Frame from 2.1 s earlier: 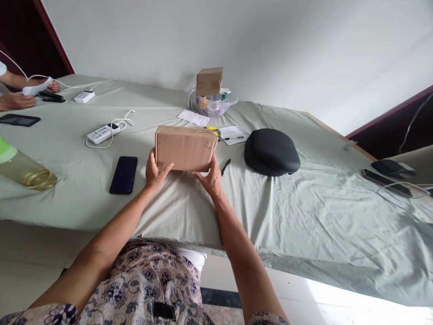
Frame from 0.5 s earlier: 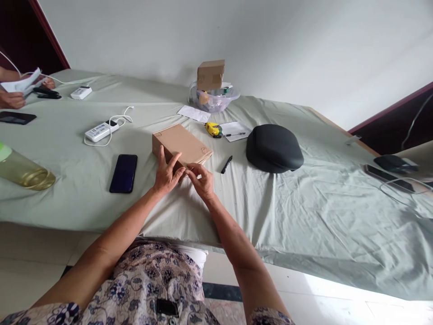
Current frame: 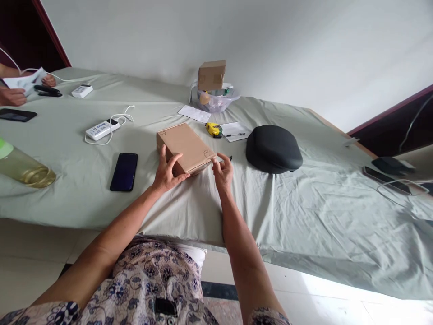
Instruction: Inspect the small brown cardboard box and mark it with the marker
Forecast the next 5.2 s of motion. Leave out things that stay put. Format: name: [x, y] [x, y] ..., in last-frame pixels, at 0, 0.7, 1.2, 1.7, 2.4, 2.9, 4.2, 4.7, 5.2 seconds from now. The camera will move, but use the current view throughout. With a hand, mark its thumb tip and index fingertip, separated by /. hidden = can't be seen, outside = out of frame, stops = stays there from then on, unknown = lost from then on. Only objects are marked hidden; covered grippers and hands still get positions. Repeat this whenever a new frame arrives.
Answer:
left hand: [189, 175]/[180, 156] [167, 163]/[165, 146] [179, 170]/[175, 152] [175, 166]/[170, 149] [176, 165]/[169, 148] [171, 160]/[173, 155] [165, 151]/[159, 149] [179, 160]/[161, 146] [174, 159]/[164, 145]
right hand: [212, 158]/[213, 156] [202, 163]/[199, 163] [225, 159]/[208, 158] [191, 169]/[193, 159] [187, 171]/[193, 160] [189, 177]/[196, 156] [196, 168]/[196, 161] [180, 174]/[179, 170] [196, 167]/[196, 160]

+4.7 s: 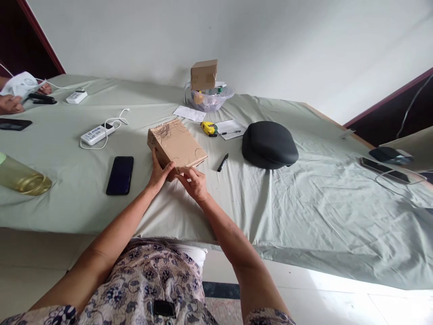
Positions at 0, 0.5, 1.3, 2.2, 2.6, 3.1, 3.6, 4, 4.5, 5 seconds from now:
left hand: [174, 161]/[156, 148] [169, 160]/[159, 147] [156, 152]/[164, 150] unknown
right hand: [175, 175]/[176, 171] [192, 167]/[192, 160] [203, 160]/[201, 157] [178, 171]/[201, 149] [180, 171]/[198, 149] [173, 173]/[185, 154] [191, 167]/[197, 154] [188, 169]/[193, 169] [187, 166]/[206, 159] [204, 162]/[208, 158]

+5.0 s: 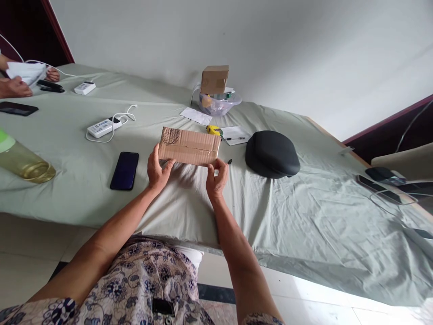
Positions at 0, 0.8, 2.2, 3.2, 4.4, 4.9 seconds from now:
left hand: [173, 158]/[158, 145] [159, 157]/[160, 157] [172, 167]/[156, 150] [173, 159]/[168, 144] [166, 159]/[168, 145] [176, 164]/[168, 145]
right hand: [210, 165]/[213, 161] [206, 167]/[208, 169] [193, 169]/[203, 169] [201, 164]/[209, 153] [209, 164]/[209, 155] [196, 165]/[211, 153]

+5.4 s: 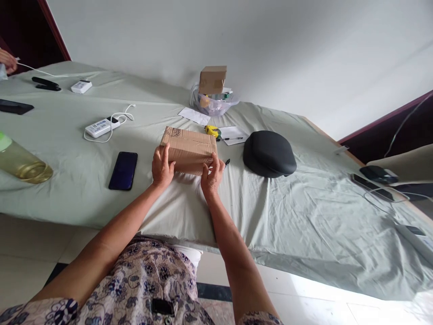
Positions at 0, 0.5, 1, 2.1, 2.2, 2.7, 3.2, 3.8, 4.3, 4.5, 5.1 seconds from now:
left hand: [172, 162]/[167, 145] [170, 162]/[160, 143] [168, 164]/[159, 152] [168, 164]/[159, 155] [169, 165]/[159, 154] [170, 166]/[160, 155] [170, 165]/[161, 155] [165, 164]/[159, 156] [171, 165]/[156, 151] [171, 166]/[153, 150] [161, 164]/[153, 152]
right hand: [205, 164]/[211, 153] [203, 166]/[210, 159] [197, 171]/[202, 167] [188, 172]/[202, 164] [188, 172]/[203, 163] [189, 171]/[202, 165] [189, 171]/[202, 165] [196, 173]/[204, 173] [193, 171]/[204, 171] [191, 171]/[202, 171] [200, 168]/[203, 174]

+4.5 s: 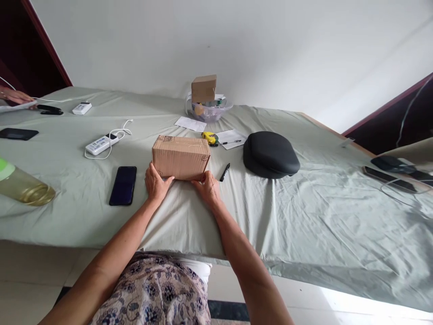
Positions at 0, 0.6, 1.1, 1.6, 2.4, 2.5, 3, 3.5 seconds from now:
left hand: [170, 177]/[152, 162] [161, 175]/[152, 164] [172, 176]/[161, 160] [183, 177]/[176, 159] [187, 184]/[186, 171] [186, 184]/[185, 171] [176, 178]/[173, 166] [162, 168]/[158, 158]
right hand: [192, 180]/[202, 179] [200, 177]/[203, 183] [182, 186]/[185, 191] [198, 174]/[210, 161] [201, 177]/[205, 166] [205, 175]/[208, 164] [204, 173]/[201, 171] [201, 175]/[199, 167]

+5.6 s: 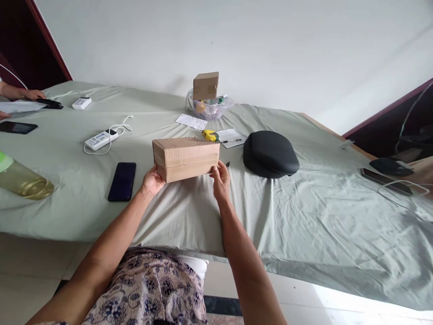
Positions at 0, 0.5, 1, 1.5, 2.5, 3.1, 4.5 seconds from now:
right hand: [214, 166]/[213, 161] [213, 168]/[219, 162] [206, 171]/[215, 167] [190, 172]/[206, 163] [208, 171]/[205, 168] [190, 176]/[203, 169] [199, 173]/[201, 173]

